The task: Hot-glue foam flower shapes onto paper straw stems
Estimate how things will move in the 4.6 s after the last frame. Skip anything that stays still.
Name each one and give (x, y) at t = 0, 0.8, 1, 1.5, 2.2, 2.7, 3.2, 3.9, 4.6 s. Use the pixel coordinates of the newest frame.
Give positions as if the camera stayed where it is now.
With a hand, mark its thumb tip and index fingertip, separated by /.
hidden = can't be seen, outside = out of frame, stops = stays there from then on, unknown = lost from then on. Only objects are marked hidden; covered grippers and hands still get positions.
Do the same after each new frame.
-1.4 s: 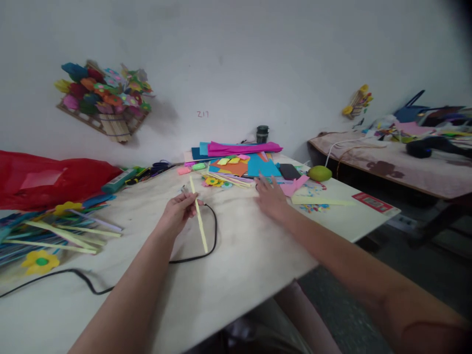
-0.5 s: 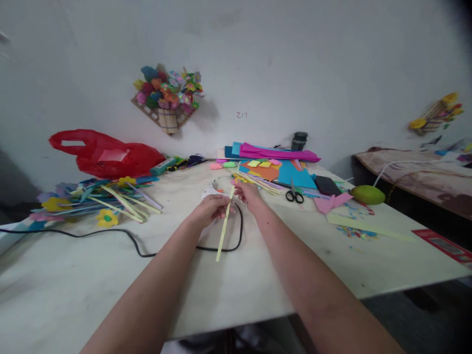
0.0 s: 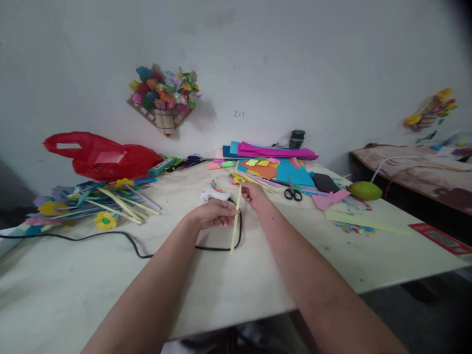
pale yellow paper straw: (236, 218) (225, 233) (224, 235) (218, 235) (214, 233) (214, 232) (219, 232) (197, 220) (191, 221)
left hand: (238, 213)/(234, 217) (232, 195)/(227, 204) (233, 198)/(231, 203) (227, 197)/(225, 201) (224, 195)/(224, 198) (224, 196)/(223, 198) (225, 195)/(224, 198) (200, 185)/(199, 186) (199, 185)/(199, 186)
right hand: (239, 182)/(239, 185) (228, 189)/(232, 193) (227, 189)/(233, 193) (229, 189)/(226, 185) (225, 192)/(221, 191) (227, 192)/(221, 192) (225, 192)/(221, 193) (221, 196)/(220, 190) (227, 195)/(225, 184)

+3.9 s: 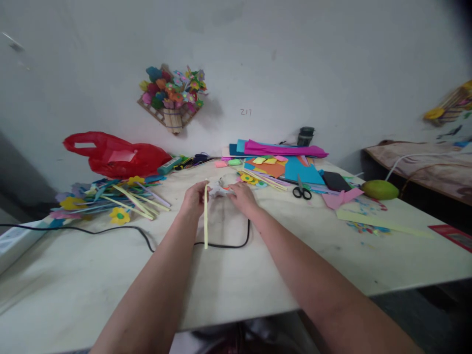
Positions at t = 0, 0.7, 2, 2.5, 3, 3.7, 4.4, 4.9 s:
white hot glue gun: (219, 190) (227, 184) (245, 182) stops
left hand: (208, 183)/(208, 183) (208, 182)/(208, 184) (218, 188)/(217, 188) (218, 188)/(217, 190) (218, 188)/(216, 194) (219, 188)/(216, 193) (217, 188)/(215, 192) (212, 185)/(210, 188)
right hand: (229, 194)/(227, 187) (235, 192)/(233, 182) (241, 184)/(243, 193) (241, 182)/(245, 193) (239, 184)/(246, 194) (239, 183)/(247, 193) (239, 184)/(247, 195) (238, 190)/(240, 188)

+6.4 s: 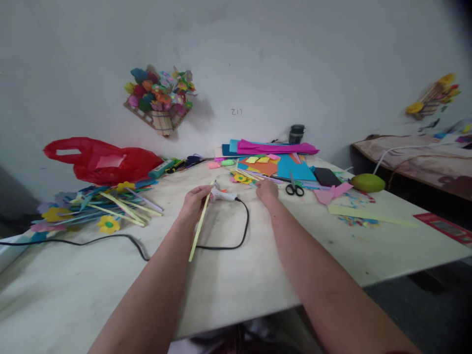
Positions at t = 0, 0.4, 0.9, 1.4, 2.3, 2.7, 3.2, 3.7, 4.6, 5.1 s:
light blue foam flower with green center: hidden hidden (253, 181) (233, 179) (221, 179) (219, 182) stops
left hand: (212, 188)/(211, 190) (214, 188)/(213, 190) (215, 188)/(213, 190) (221, 191)/(219, 193) (222, 191)/(222, 194) (220, 190)/(220, 193) (220, 189)/(220, 191) stops
right hand: (260, 189)/(255, 186) (247, 190)/(248, 188) (258, 180)/(255, 177) (237, 179)/(238, 178) (225, 181)/(224, 180) (224, 183)/(222, 182) (223, 186)/(221, 185) (227, 189)/(219, 179) (223, 187)/(216, 183) (222, 189)/(217, 185)

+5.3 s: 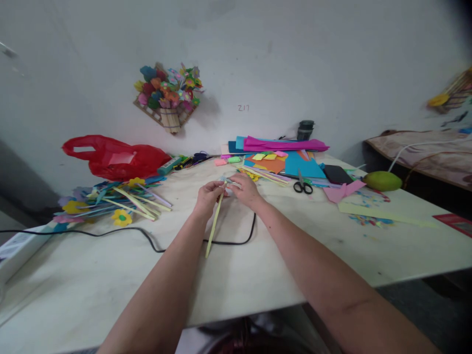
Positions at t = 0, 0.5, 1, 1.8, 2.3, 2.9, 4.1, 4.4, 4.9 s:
pale yellow paper straw: (215, 222) (212, 223) (211, 224) (211, 223) (207, 222) (207, 222) (222, 214) (221, 216) (222, 220)
light blue foam flower with green center: (228, 181) (226, 181) (226, 182) (225, 181) (223, 181) (226, 181) (217, 172) (220, 173) (227, 176)
left hand: (228, 186)/(226, 185) (229, 187)/(228, 187) (229, 188)/(227, 187) (228, 187)/(226, 187) (225, 187)/(225, 185) (226, 188)/(227, 186) (220, 179)/(219, 180) (222, 179)/(222, 182) (228, 183)/(229, 187)
right hand: (229, 185)/(224, 180) (231, 184)/(226, 181) (231, 184)/(225, 184) (231, 185)/(225, 181) (231, 184)/(227, 180) (231, 184)/(229, 184) (225, 186)/(226, 194) (227, 181)/(224, 181) (227, 179)/(226, 182)

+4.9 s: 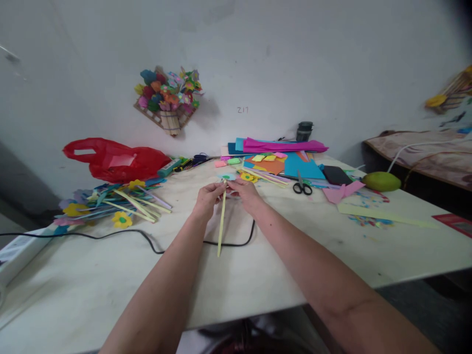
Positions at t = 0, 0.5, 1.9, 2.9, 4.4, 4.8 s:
pale yellow paper straw: (222, 221) (222, 221) (218, 218) (215, 202) (174, 181) (153, 187)
white hot glue gun: (227, 195) (227, 195) (227, 195) (227, 195) (219, 194) (217, 196)
light blue foam flower with green center: (227, 178) (228, 178) (218, 176) (191, 176) (156, 169) (133, 178)
left hand: (228, 184)/(229, 188) (229, 184)/(230, 189) (219, 181)/(219, 185) (200, 177)/(198, 181) (187, 184)/(185, 185) (169, 192)/(166, 191)
right hand: (227, 181)/(226, 183) (229, 182)/(229, 185) (266, 177)/(267, 177) (221, 215)/(227, 219) (223, 195)/(223, 201) (223, 195)/(224, 201)

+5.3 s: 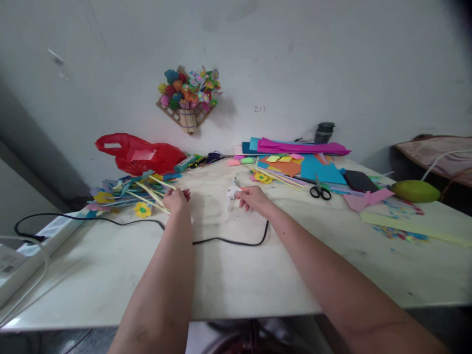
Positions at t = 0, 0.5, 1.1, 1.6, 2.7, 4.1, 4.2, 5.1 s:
pale yellow paper straw: hidden hidden hidden hidden (270, 167) (236, 213) (237, 215) (237, 225)
left hand: (181, 190)/(175, 186) (190, 183)/(174, 185) (217, 179)/(216, 183) (231, 182)/(228, 189) (236, 183)/(234, 191) (243, 189)/(244, 195) (245, 191)/(245, 197) (250, 193)/(249, 198)
right hand: (237, 193)/(238, 200) (237, 194)/(237, 199) (246, 188)/(245, 192) (277, 184)/(273, 183) (281, 179)/(276, 178) (248, 180)/(245, 184) (248, 179)/(245, 182) (246, 182)/(247, 187)

